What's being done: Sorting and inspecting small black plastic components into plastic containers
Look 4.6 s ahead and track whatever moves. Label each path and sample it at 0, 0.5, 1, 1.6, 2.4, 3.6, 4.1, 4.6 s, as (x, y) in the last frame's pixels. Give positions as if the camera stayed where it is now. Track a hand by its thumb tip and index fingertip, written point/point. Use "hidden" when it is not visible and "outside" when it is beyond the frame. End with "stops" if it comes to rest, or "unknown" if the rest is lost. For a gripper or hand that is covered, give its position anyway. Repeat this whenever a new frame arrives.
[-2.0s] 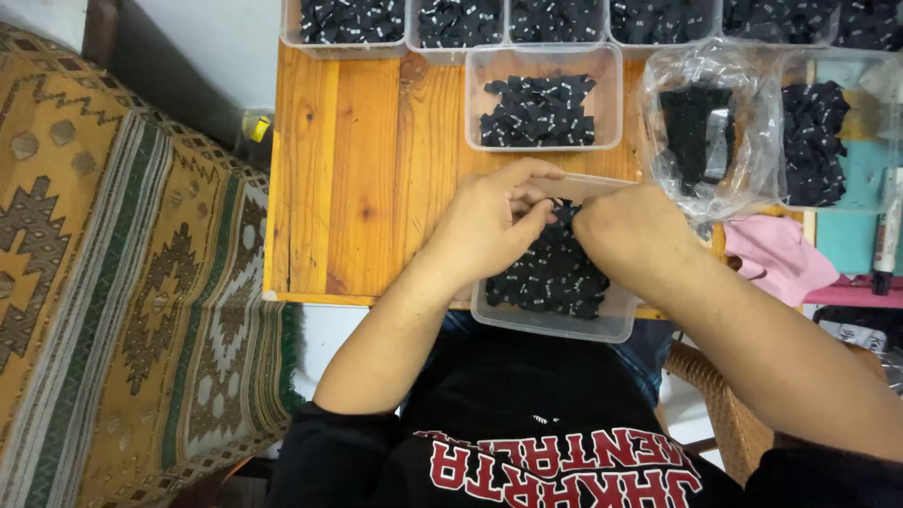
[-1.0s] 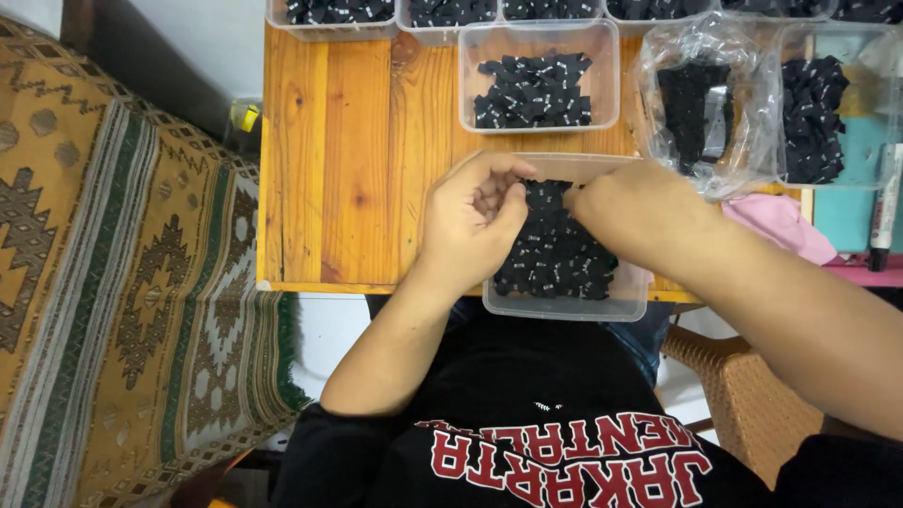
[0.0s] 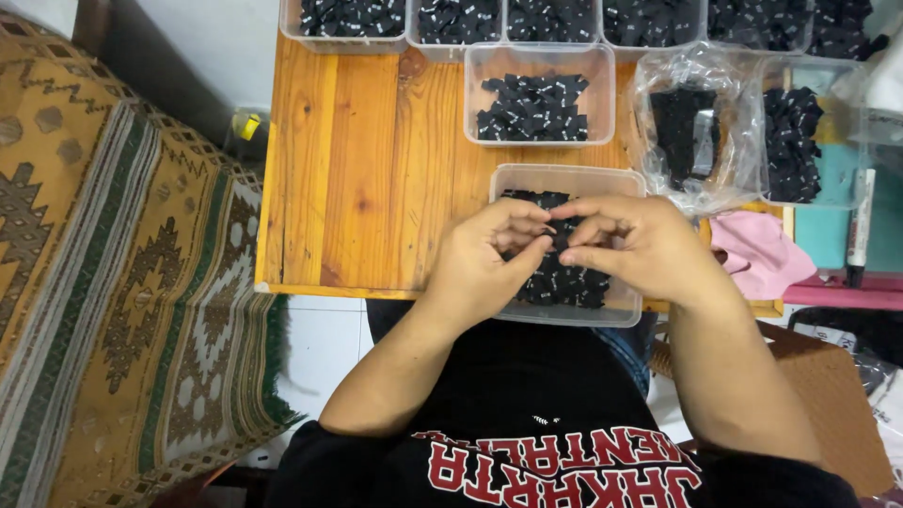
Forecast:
small bunch of black size labels: (552, 231) (540, 231) (447, 191) (430, 110) (453, 103) (488, 149) (488, 142) (481, 139)
left hand: (548, 239)/(548, 215) (535, 230)/(532, 207) (439, 188)/(442, 172) (431, 86)/(434, 70) (431, 77)/(463, 63) (514, 160)/(528, 133) (503, 133)/(519, 116) (497, 122)/(514, 109)
right hand: (560, 263)/(551, 217) (555, 254)/(555, 230) (631, 427)/(652, 409) (585, 210)/(577, 177) (522, 228)/(538, 225) (560, 188)/(549, 178) (542, 232)/(539, 202) (554, 207)/(553, 199)

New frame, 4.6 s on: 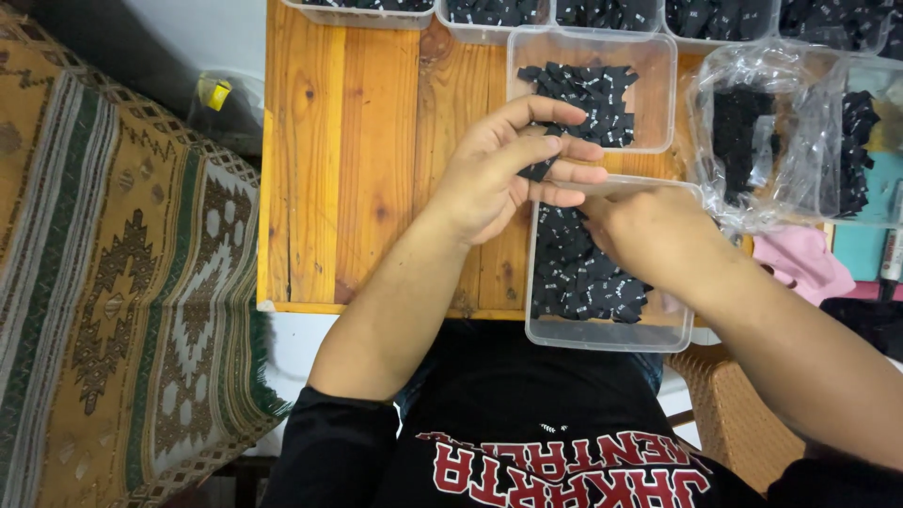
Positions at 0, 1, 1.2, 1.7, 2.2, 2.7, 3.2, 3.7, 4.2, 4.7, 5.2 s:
small bunch of black size labels: (540, 154) (554, 174) (552, 180) (542, 162) (569, 189) (569, 203) (568, 199) (563, 195) (546, 174) (523, 154) (524, 154)
left hand: (564, 137)/(581, 121) (556, 144)/(595, 138) (556, 153)/(596, 136) (542, 134)/(578, 114) (578, 191)/(607, 123) (558, 213)/(613, 125) (559, 214)/(613, 131) (574, 210)/(610, 129) (554, 170)/(585, 108) (521, 132)/(552, 94) (522, 132)/(557, 96)
right hand: (595, 218)/(593, 208) (596, 189)/(596, 177) (584, 184)/(586, 172) (606, 233)/(596, 206) (590, 209)/(594, 176) (598, 214)/(595, 203) (638, 239)/(629, 236) (607, 236)/(604, 228) (659, 227)/(676, 236) (600, 230)/(607, 220) (617, 232)/(612, 210)

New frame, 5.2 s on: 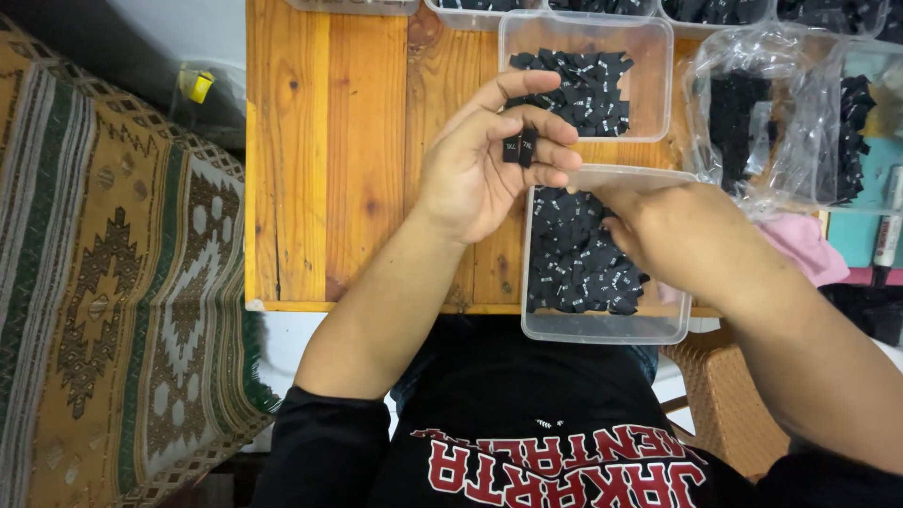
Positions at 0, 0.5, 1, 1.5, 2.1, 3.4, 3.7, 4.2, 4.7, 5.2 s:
small bunch of black size labels: (519, 147) (516, 152) (495, 134) (494, 131) (493, 130) (532, 184) (524, 172) (526, 169) (538, 185) (534, 187)
left hand: (517, 123)/(553, 85) (516, 122)/(550, 89) (499, 108)/(515, 75) (491, 98)/(513, 81) (490, 97)/(514, 84) (588, 203)/(577, 212) (578, 185)/(569, 187) (575, 183)/(566, 183) (589, 203)/(591, 189) (593, 188)/(586, 187)
right hand: (614, 224)/(609, 202) (604, 215)/(605, 202) (631, 254)/(609, 255) (618, 270)/(603, 238) (571, 231)/(581, 220) (659, 205)/(637, 208) (776, 160)/(768, 167) (821, 153)/(802, 142) (605, 221)/(600, 211) (580, 204)/(579, 201)

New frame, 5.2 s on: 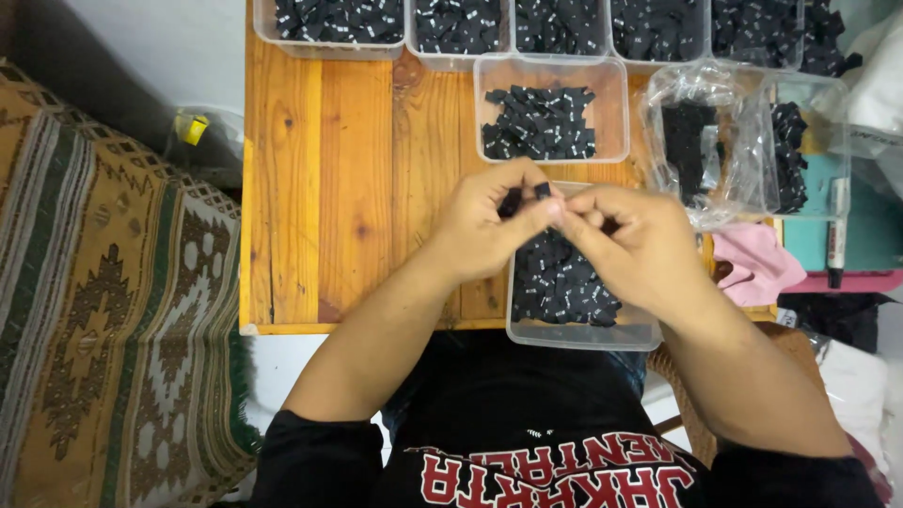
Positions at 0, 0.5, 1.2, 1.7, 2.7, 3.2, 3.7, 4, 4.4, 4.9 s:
small bunch of black size labels: (512, 202) (480, 174) (486, 180) (486, 179) (485, 183) (485, 185) (465, 188) (473, 185) (487, 205) (509, 212)
left hand: (564, 199)/(558, 200) (486, 162)/(503, 158) (497, 152)/(511, 152) (495, 148)/(514, 151) (537, 183)/(552, 203) (498, 162)/(483, 174) (485, 164)/(461, 163) (495, 157)/(482, 157) (521, 170)/(509, 184) (558, 236)/(547, 232)
right hand: (554, 216)/(553, 214) (582, 255)/(565, 233) (561, 313)/(523, 290) (563, 281)/(549, 271) (556, 230)/(566, 225) (546, 270)/(544, 256) (544, 282)/(547, 280) (533, 293)/(549, 281) (550, 256)/(553, 257) (556, 224)/(562, 219)

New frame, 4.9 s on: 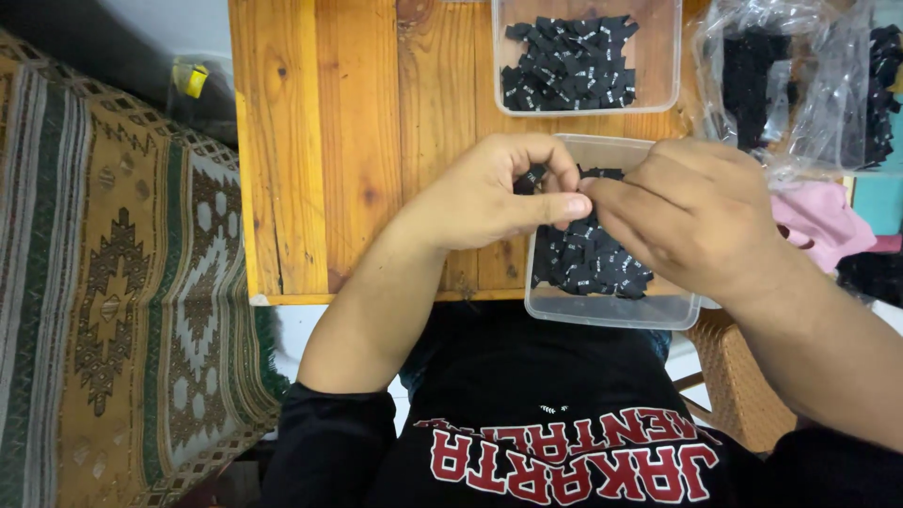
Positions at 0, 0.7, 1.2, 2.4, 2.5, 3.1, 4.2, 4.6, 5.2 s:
small bunch of black size labels: (529, 179) (529, 158) (504, 140) (507, 139) (507, 140) (533, 169) (506, 164) (506, 154) (502, 146)
left hand: (587, 209)/(574, 203) (574, 180)/(558, 182) (500, 130)/(528, 111) (508, 127)/(550, 107) (509, 128)/(551, 110) (584, 179)/(589, 182) (522, 164)/(517, 139) (515, 145)/(530, 135) (512, 123)/(526, 125)
right hand: (585, 194)/(592, 187) (610, 195)/(601, 183) (554, 237)/(542, 222) (552, 255)/(545, 257) (557, 251)/(549, 255) (627, 231)/(617, 235) (612, 240)/(595, 198) (578, 276)/(552, 225) (565, 295)/(540, 225)

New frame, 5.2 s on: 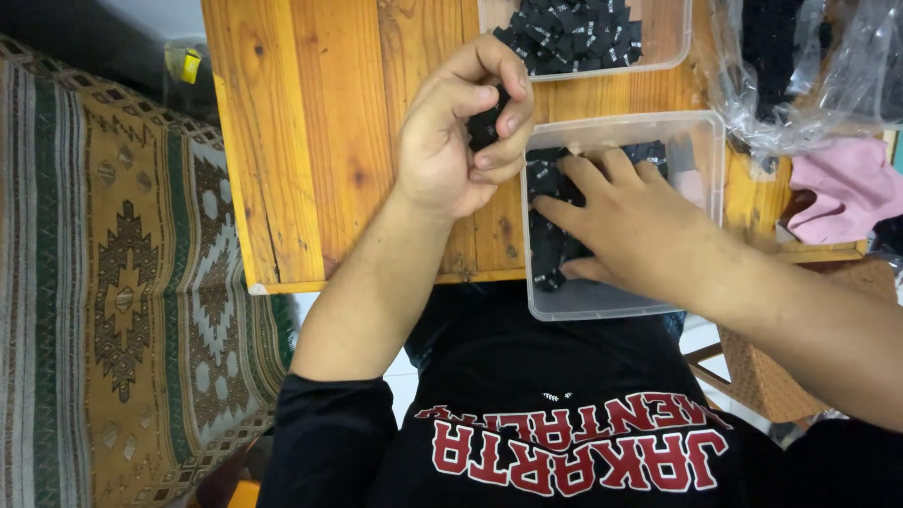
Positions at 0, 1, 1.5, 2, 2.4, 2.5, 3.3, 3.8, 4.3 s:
small bunch of black size labels: (485, 120) (485, 119) (478, 107) (483, 109) (520, 153) (525, 156) (490, 129) (512, 138) (511, 125)
left hand: (496, 93)/(510, 94) (497, 91)/(512, 93) (477, 59)/(492, 81) (479, 59)/(501, 82) (570, 173)/(584, 172) (577, 185)/(583, 162) (501, 95)/(526, 92) (571, 152)/(572, 144) (542, 113)/(520, 127)
right hand: (569, 274)/(540, 201) (650, 230)/(621, 197) (618, 212)/(594, 182) (606, 205)/(605, 200) (586, 177)/(605, 175) (582, 184)/(601, 179) (621, 184)/(627, 186) (596, 179)/(612, 165) (610, 169)/(615, 162)

